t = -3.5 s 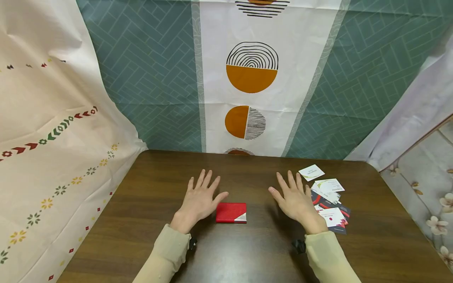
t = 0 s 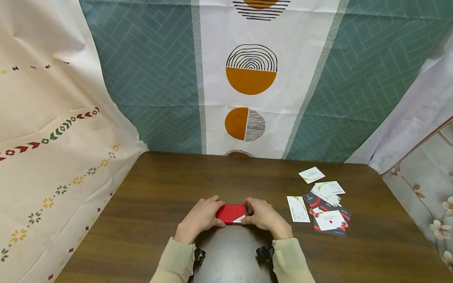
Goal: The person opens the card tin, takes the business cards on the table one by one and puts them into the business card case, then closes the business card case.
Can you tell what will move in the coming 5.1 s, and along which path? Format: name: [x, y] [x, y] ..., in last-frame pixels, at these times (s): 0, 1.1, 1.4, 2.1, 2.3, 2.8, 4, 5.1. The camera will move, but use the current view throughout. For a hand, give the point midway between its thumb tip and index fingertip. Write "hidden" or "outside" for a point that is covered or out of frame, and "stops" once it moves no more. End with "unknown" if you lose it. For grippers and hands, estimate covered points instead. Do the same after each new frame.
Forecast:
left hand: [224, 217] [223, 214] [222, 214] [223, 201] [222, 197] [222, 192] [223, 204] [222, 209]

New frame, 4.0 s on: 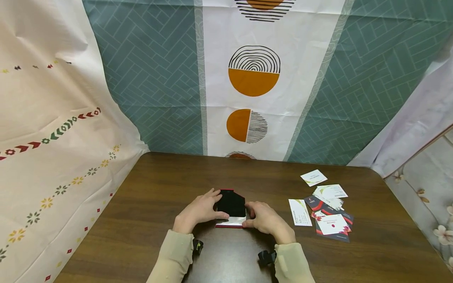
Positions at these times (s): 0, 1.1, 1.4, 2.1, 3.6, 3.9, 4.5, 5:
right hand: [241, 216] [243, 213] [244, 211] [255, 207] [316, 175] [318, 179] [321, 176] [314, 169]

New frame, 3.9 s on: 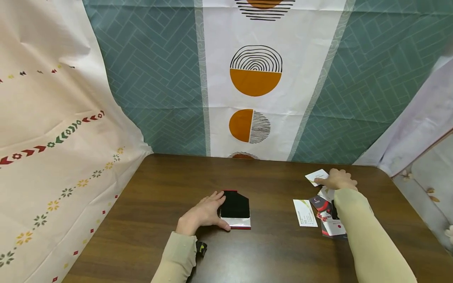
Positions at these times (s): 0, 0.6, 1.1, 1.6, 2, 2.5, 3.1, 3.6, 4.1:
white business card with yellow-green swoosh: [317, 177] [316, 176] [314, 172] [304, 168] [290, 174] [276, 181] [260, 186] [249, 191] [242, 196]
right hand: [323, 179] [326, 176] [319, 169] [307, 160] [291, 168] [276, 174] [257, 180] [244, 184] [236, 188]

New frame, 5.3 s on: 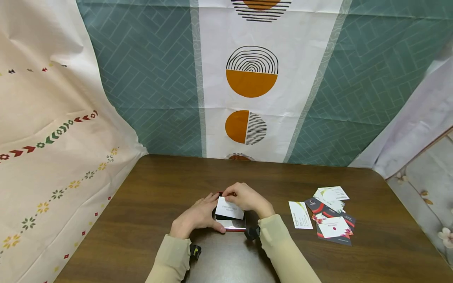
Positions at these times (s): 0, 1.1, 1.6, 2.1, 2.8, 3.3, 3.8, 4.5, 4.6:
white business card with yellow-green swoosh: [230, 208] [231, 214] stops
right hand: [222, 200] [223, 211] [224, 214] [227, 214] [237, 195] [280, 180] [321, 181] [340, 187] [339, 189]

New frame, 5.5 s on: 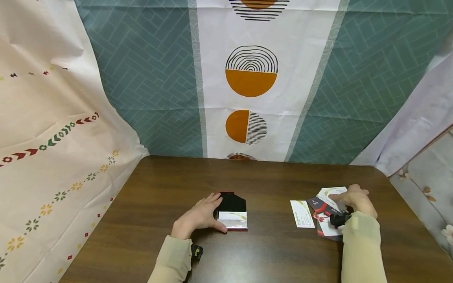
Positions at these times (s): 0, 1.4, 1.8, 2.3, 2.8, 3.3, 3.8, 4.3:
white business card with yellow-green swoosh: [335, 193] [336, 190] [335, 181] [326, 176] [309, 171] [286, 176] [272, 181] [258, 185]
right hand: [340, 194] [345, 190] [340, 181] [329, 178] [311, 173] [291, 174] [272, 175] [260, 181]

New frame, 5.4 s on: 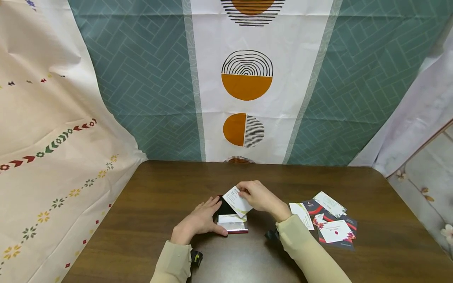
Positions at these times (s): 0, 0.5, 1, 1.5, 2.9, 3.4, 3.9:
white business card with yellow-green swoosh: [238, 201] [233, 210] [232, 214] [231, 217] stops
right hand: [235, 194] [229, 202] [226, 209] [226, 215] [232, 209] [262, 190] [287, 191]

